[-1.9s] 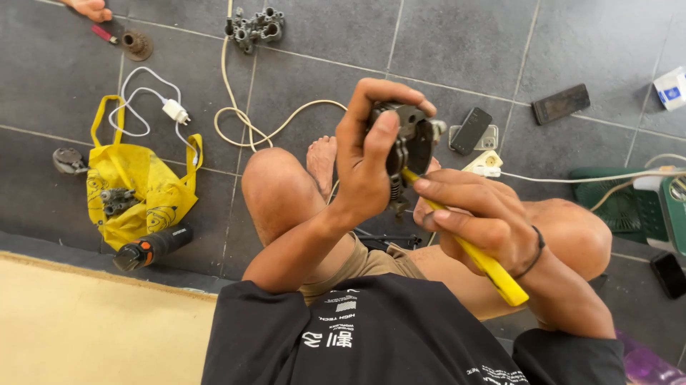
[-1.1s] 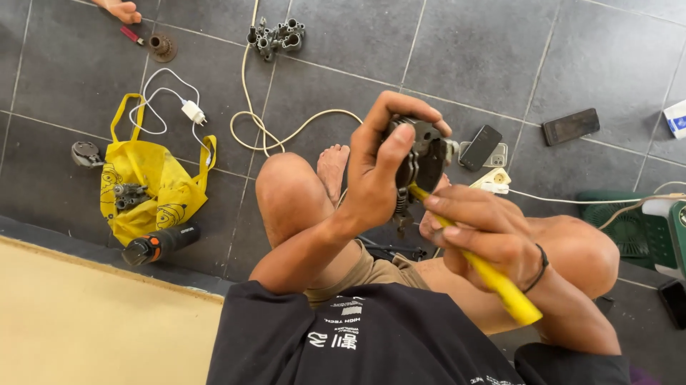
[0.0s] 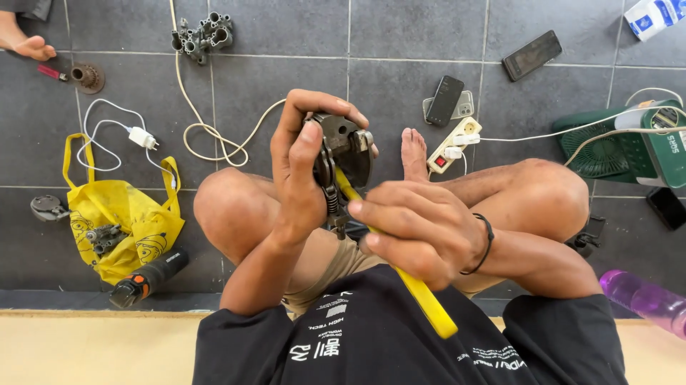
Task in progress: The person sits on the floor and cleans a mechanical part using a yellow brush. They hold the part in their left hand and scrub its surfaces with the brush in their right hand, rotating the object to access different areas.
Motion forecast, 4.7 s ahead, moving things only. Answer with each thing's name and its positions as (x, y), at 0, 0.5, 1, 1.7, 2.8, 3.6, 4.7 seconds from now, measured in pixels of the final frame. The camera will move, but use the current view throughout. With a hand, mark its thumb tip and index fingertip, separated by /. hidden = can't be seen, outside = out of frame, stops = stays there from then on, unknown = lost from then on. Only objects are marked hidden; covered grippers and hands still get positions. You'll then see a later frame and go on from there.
dark metal mechanical part with spring: (342, 160) (342, 162) (347, 157) (361, 154) (481, 119) (491, 117) (471, 135)
yellow brush: (393, 255) (398, 250) (387, 238) (411, 264) (536, 221) (549, 217) (525, 246)
left hand: (311, 123)/(340, 117) (313, 124)/(341, 117) (321, 119)/(345, 116) (337, 111)/(357, 110) (476, 58)/(498, 64) (486, 52)/(504, 61) (456, 80)/(484, 79)
right hand: (372, 245)/(382, 242) (383, 253)/(386, 236) (376, 235)/(370, 225) (397, 249)/(385, 236) (511, 214)/(509, 192) (526, 205)/(526, 191) (496, 245)/(494, 222)

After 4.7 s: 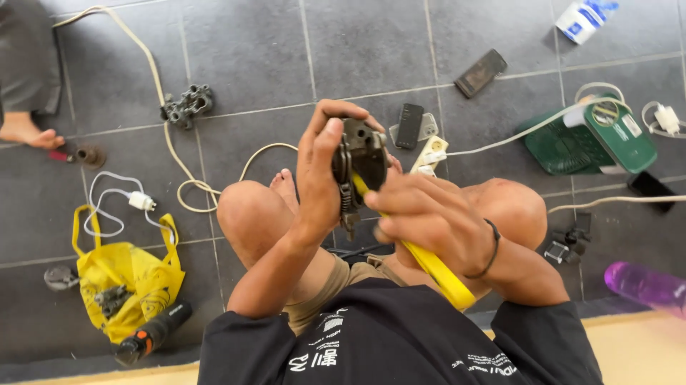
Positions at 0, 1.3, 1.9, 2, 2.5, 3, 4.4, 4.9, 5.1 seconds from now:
dark metal mechanical part with spring: (360, 160) outside outside outside outside (315, 299) (287, 278) (315, 273) (308, 278)
yellow brush: (411, 244) outside outside outside outside (417, 327) (357, 313) (370, 305) (356, 302)
left hand: (331, 122)/(363, 116) (126, 384)/(146, 367) outside/(186, 382) outside (207, 384)/(231, 359) (300, 315)/(284, 240) (241, 280)/(248, 259) (277, 275)/(283, 261) (272, 283)/(280, 263)
right hand: (389, 247)/(383, 228) outside outside outside outside/(332, 380) (430, 359)/(418, 315) (360, 320)/(359, 306) (372, 311)/(376, 311) (360, 305)/(364, 306)

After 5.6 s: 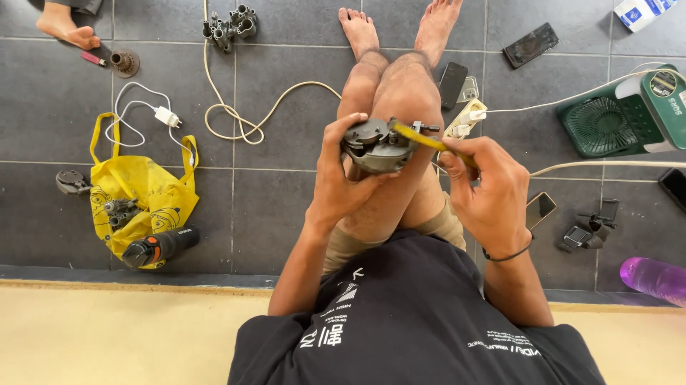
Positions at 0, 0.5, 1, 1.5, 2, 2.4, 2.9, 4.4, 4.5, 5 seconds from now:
dark metal mechanical part with spring: (378, 145) (411, 142) (398, 136) (398, 141) (414, 135) (415, 136) (416, 136) (412, 135) (410, 133) (407, 133)
yellow brush: (437, 145) (461, 160) (439, 125) (487, 133) (522, 109) (493, 131) (523, 117) (514, 119) (500, 126) (483, 131)
left hand: (400, 173)/(355, 115) (435, 163)/(388, 127) (430, 157)/(396, 101) (422, 155)/(391, 109) (431, 151)/(418, 103) (429, 156)/(414, 105) (426, 156)/(414, 107) (421, 151)/(409, 106) (417, 154)/(406, 107) (417, 151)/(403, 104)
right hand: (445, 150)/(445, 143) (435, 166)/(450, 132) (435, 135)/(430, 100) (497, 133)/(481, 136) (494, 95)/(508, 121) (460, 123)/(476, 144) (478, 115)/(494, 137) (468, 106)/(483, 137) (460, 113)/(477, 144) (447, 114)/(465, 148)

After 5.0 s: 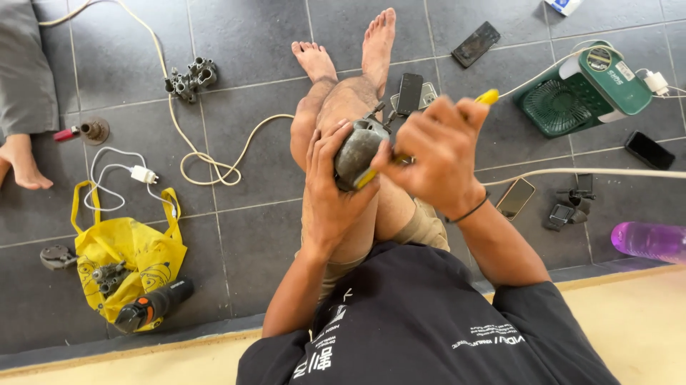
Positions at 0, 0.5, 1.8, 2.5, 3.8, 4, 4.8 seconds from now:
yellow brush: (427, 139) (447, 122) (448, 105) (438, 118) (435, 136) (449, 118) (450, 116)
left hand: (374, 167)/(350, 127) (377, 168)/(353, 127) (386, 169)/(366, 131) (387, 169)/(368, 132) (387, 168)/(365, 135) (382, 171)/(365, 132) (373, 170)/(352, 133)
right hand: (391, 130)/(414, 158) (406, 115)/(427, 146) (394, 103)/(420, 131) (390, 113)/(415, 137) (388, 131)/(410, 155) (403, 115)/(425, 142) (407, 117)/(426, 141)

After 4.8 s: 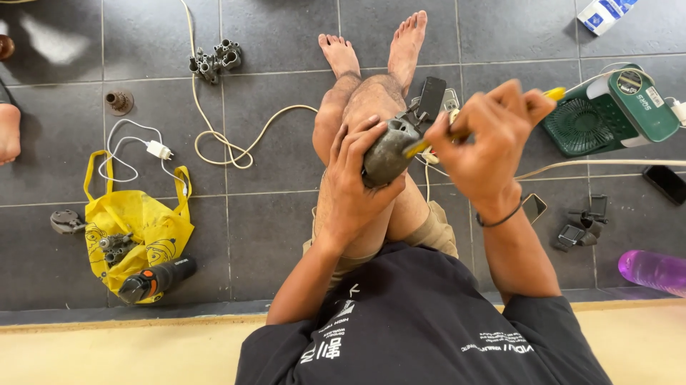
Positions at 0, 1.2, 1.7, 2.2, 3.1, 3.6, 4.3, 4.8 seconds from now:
yellow brush: (483, 123) (464, 136) (450, 147) (457, 145) (472, 131) (479, 117) (461, 138) (485, 115)
right hand: (440, 119)/(456, 145) (423, 130)/(441, 153) (413, 138)/(437, 168) (420, 133)/(441, 159) (431, 118)/(449, 145) (434, 110)/(453, 140) (420, 126)/(440, 154) (444, 106)/(461, 136)

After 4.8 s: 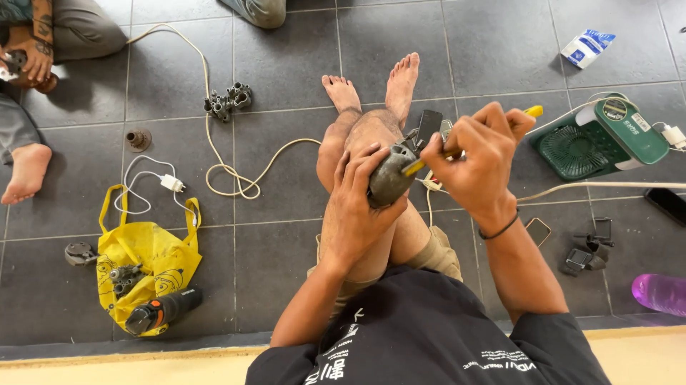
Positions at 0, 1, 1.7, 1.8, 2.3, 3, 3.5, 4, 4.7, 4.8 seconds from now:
yellow brush: (472, 141) (446, 163) (435, 176) (464, 155) (455, 156) (450, 164) (452, 156) (464, 142) (466, 144) (448, 165)
right hand: (434, 134)/(451, 161) (414, 151)/(432, 177) (402, 166)/(420, 189) (425, 143)/(444, 169) (412, 154)/(430, 175) (408, 155)/(429, 177) (415, 145)/(435, 169) (415, 139)/(438, 165) (418, 140)/(439, 166) (403, 158)/(423, 182)

